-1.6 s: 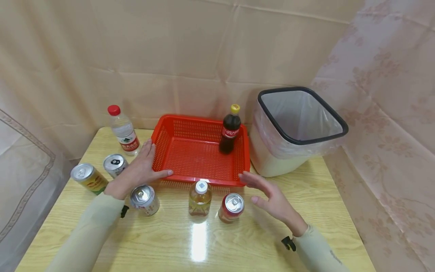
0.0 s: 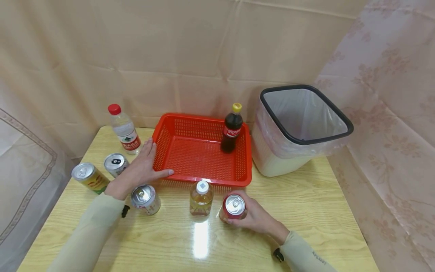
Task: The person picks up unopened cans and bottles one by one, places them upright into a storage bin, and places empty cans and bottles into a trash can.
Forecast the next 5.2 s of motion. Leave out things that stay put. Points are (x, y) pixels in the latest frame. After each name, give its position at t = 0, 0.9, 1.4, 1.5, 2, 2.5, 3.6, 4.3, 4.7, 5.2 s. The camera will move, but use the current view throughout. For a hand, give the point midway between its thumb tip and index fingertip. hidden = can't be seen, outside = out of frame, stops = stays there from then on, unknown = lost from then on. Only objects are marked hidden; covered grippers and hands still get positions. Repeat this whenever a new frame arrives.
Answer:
red cola can: (232, 209) (236, 206) (243, 186) (245, 182) (243, 161) (238, 148) (228, 150) stops
right hand: (228, 208) (230, 205) (240, 186) (242, 181) (241, 158) (236, 145) (226, 149) (229, 150) (233, 147) (233, 151)

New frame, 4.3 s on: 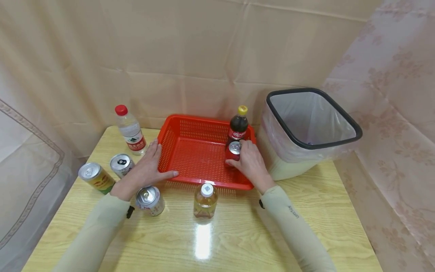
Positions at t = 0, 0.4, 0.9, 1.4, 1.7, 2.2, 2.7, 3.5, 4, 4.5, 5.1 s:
white-capped bottle of amber tea: (205, 202) (205, 202) (205, 202) (205, 202) (205, 202) (205, 202) (206, 202) (210, 200) (223, 183) (238, 164) (242, 161)
right hand: (234, 153) (238, 150) (238, 154) (228, 167) (217, 179) (206, 185) (198, 194) (206, 192) (221, 176) (236, 156) (239, 154)

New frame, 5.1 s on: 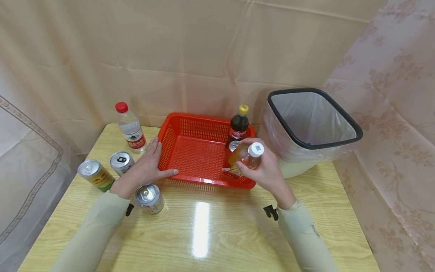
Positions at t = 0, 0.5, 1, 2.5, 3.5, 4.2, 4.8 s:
white-capped bottle of amber tea: (243, 160) (239, 164) (236, 164) stops
right hand: (240, 153) (234, 160) (231, 160) (247, 164) (246, 172) unknown

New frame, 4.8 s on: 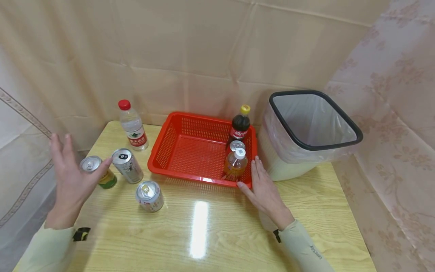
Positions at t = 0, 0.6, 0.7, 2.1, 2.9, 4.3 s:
yellow and green can: (99, 172) (99, 172) (99, 172) (94, 173) (90, 162) (179, 123)
left hand: (91, 148) (87, 154) (89, 155) (90, 162) (86, 150) (180, 113)

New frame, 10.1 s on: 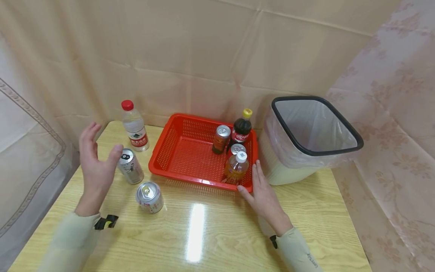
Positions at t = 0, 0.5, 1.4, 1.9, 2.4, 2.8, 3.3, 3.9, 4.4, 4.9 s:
opened tall silver can: (130, 166) (130, 166) (130, 166) (129, 166) (129, 166) (129, 166) (125, 162) (120, 154) (124, 145) (148, 133)
left hand: (112, 134) (117, 146) (131, 153) (131, 154) (129, 153) (129, 153) (124, 150) (122, 144) (128, 135) (153, 124)

